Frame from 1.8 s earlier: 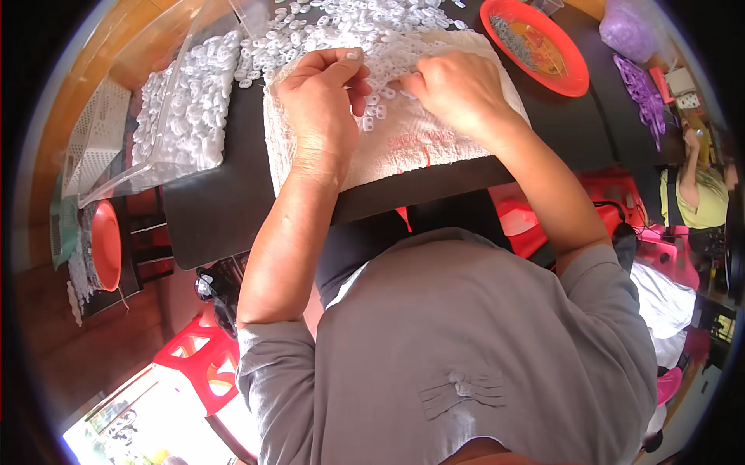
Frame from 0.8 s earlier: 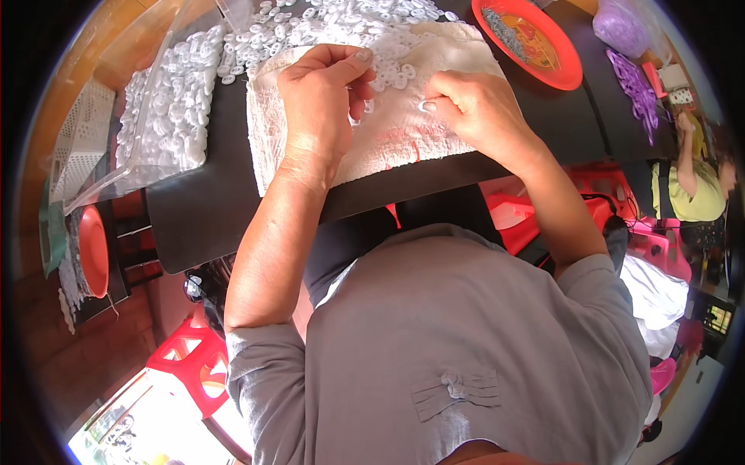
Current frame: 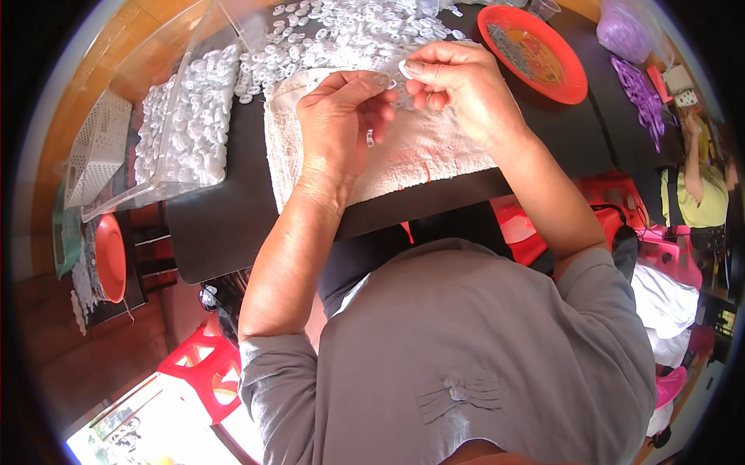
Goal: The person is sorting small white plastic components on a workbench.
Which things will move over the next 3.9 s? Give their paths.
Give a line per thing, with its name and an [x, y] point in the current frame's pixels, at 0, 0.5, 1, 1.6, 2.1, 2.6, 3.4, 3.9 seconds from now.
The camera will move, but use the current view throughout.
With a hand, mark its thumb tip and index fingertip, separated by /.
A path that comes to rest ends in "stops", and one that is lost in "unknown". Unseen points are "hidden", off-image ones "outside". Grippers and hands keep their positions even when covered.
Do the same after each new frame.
white oval plastic shell with two holes: [405, 69] [394, 65] [395, 66] [391, 74] [394, 74] [398, 75] [404, 87] [409, 124]
right hand: [414, 68]/[405, 70] [401, 64]/[397, 68] [403, 60]/[395, 64] [402, 66]/[394, 72] [403, 73]/[399, 80] [408, 69]/[403, 82] [410, 83]/[411, 96] [421, 125]/[426, 120]

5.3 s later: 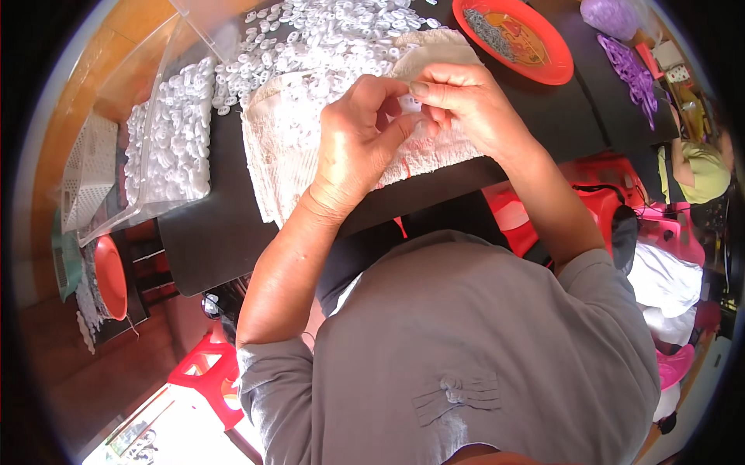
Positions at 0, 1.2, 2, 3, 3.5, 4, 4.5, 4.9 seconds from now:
left hand: [408, 118]/[400, 98] [120, 151]/[115, 160] [292, 184]/[288, 188] [342, 144]/[336, 140] [350, 144]/[345, 142] [352, 155]/[347, 149] [355, 61]/[354, 59] [352, 65]/[354, 63]
right hand: [416, 89]/[420, 107] [472, 113]/[470, 105] [442, 99]/[444, 93] [454, 83]/[443, 80] [449, 96]/[436, 87] [387, 94]/[376, 95] [383, 53]/[373, 51] [387, 58]/[373, 53]

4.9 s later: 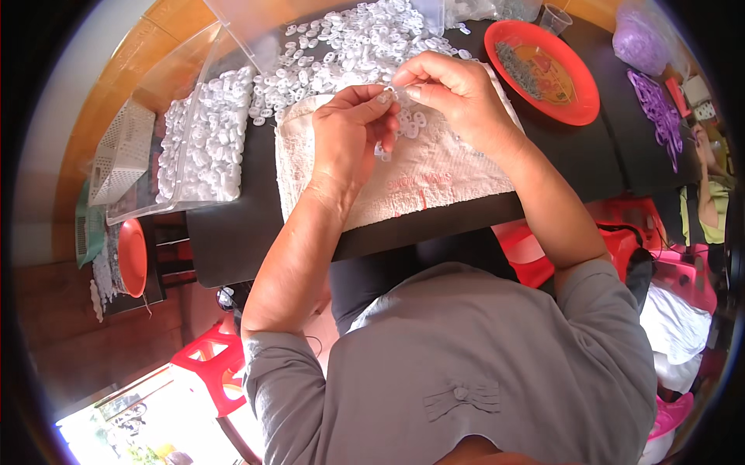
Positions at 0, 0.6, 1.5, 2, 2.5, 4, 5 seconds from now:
white oval plastic shell with two holes: hidden hidden hidden hidden hidden [430, 117] [408, 86]
left hand: [383, 94]/[385, 92] [391, 100]/[392, 98] [394, 104]/[393, 103] [384, 98]/[383, 97] [391, 103]/[391, 107] [374, 91]/[378, 92] [387, 99]/[390, 100]
right hand: [415, 91]/[403, 85] [414, 92]/[403, 85] [410, 99]/[392, 97] [414, 90]/[405, 82] [411, 98]/[403, 97] [444, 112]/[437, 108] [413, 85]/[412, 89]

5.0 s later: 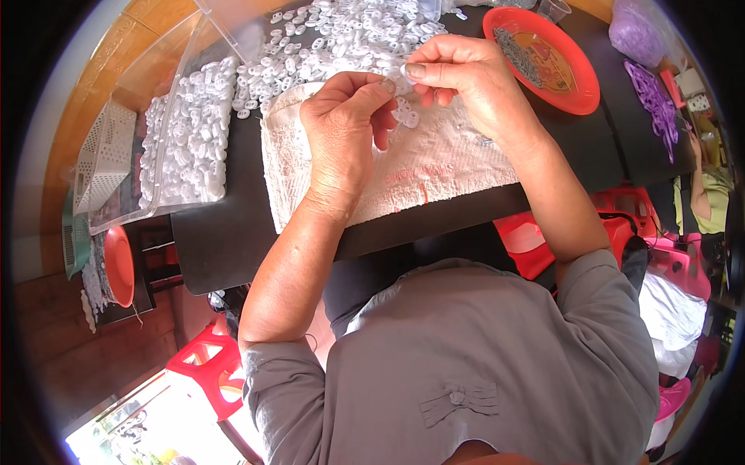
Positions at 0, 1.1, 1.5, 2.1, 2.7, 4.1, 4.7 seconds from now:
white oval plastic shell with two holes: [406, 71] [401, 74] [393, 82] hidden hidden [424, 107] hidden
left hand: [384, 85]/[387, 87] [390, 85]/[389, 84] [392, 86]/[392, 94] [366, 73]/[370, 77] [378, 78]/[381, 84] [424, 121]/[416, 102] [131, 132]/[117, 129]
right hand: [413, 70]/[411, 75] [411, 72]/[407, 80] [399, 81]/[396, 86] [434, 84]/[439, 79] [441, 89]/[441, 87] [428, 100]/[433, 112] [470, 49]/[477, 65]

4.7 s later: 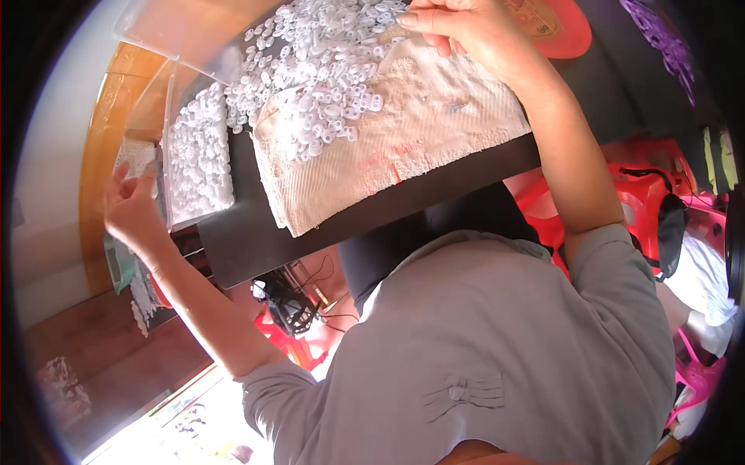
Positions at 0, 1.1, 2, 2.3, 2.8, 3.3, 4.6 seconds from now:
small white plastic insert: hidden hidden hidden [340, 132] [344, 64] [364, 77] [350, 76]
left hand: [142, 169]/[130, 170] [348, 150]/[345, 143] [336, 152]/[331, 155] [334, 135]/[329, 135] [334, 65]/[339, 63] [348, 77]/[359, 72] [346, 78]/[351, 78]
right hand: [405, 19]/[419, 32] [421, 89]/[426, 84] [435, 55]/[434, 55] [391, 58]/[397, 56] [348, 65]/[350, 68] [393, 76]/[397, 75] [357, 69]/[361, 73]

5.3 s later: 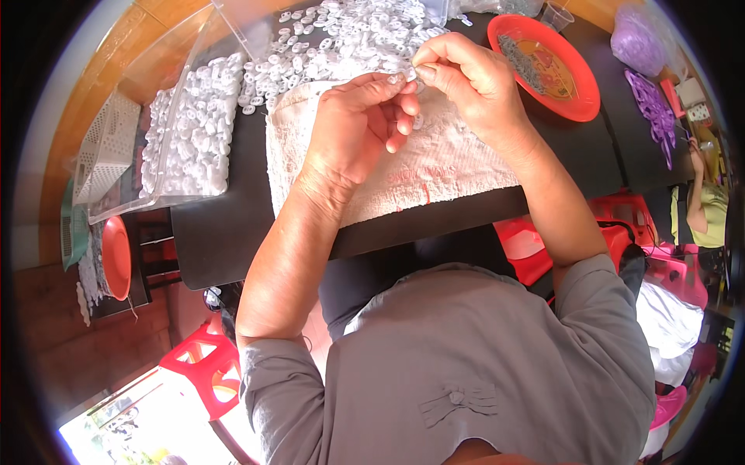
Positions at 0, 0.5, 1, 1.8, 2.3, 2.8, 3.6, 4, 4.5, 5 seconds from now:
white oval plastic shell with two holes: hidden hidden hidden [411, 124] [421, 93] [425, 76] [420, 89] [414, 81] [414, 79] [411, 85]
left hand: [391, 77]/[412, 90] [392, 80]/[400, 81] [394, 86]/[398, 86] [367, 75]/[368, 78] [376, 80]/[379, 80] [393, 83]/[397, 85] [401, 86]/[406, 88] [392, 86]/[398, 84] [401, 86]/[402, 89] [401, 86]/[402, 92]
right hand: [424, 70]/[423, 63] [417, 74]/[418, 72] [413, 82]/[417, 86] [424, 117]/[433, 110] [424, 96]/[426, 90] [430, 70]/[418, 65] [420, 80]/[409, 75] [422, 65]/[413, 66] [419, 75]/[418, 82] [412, 78]/[411, 86]

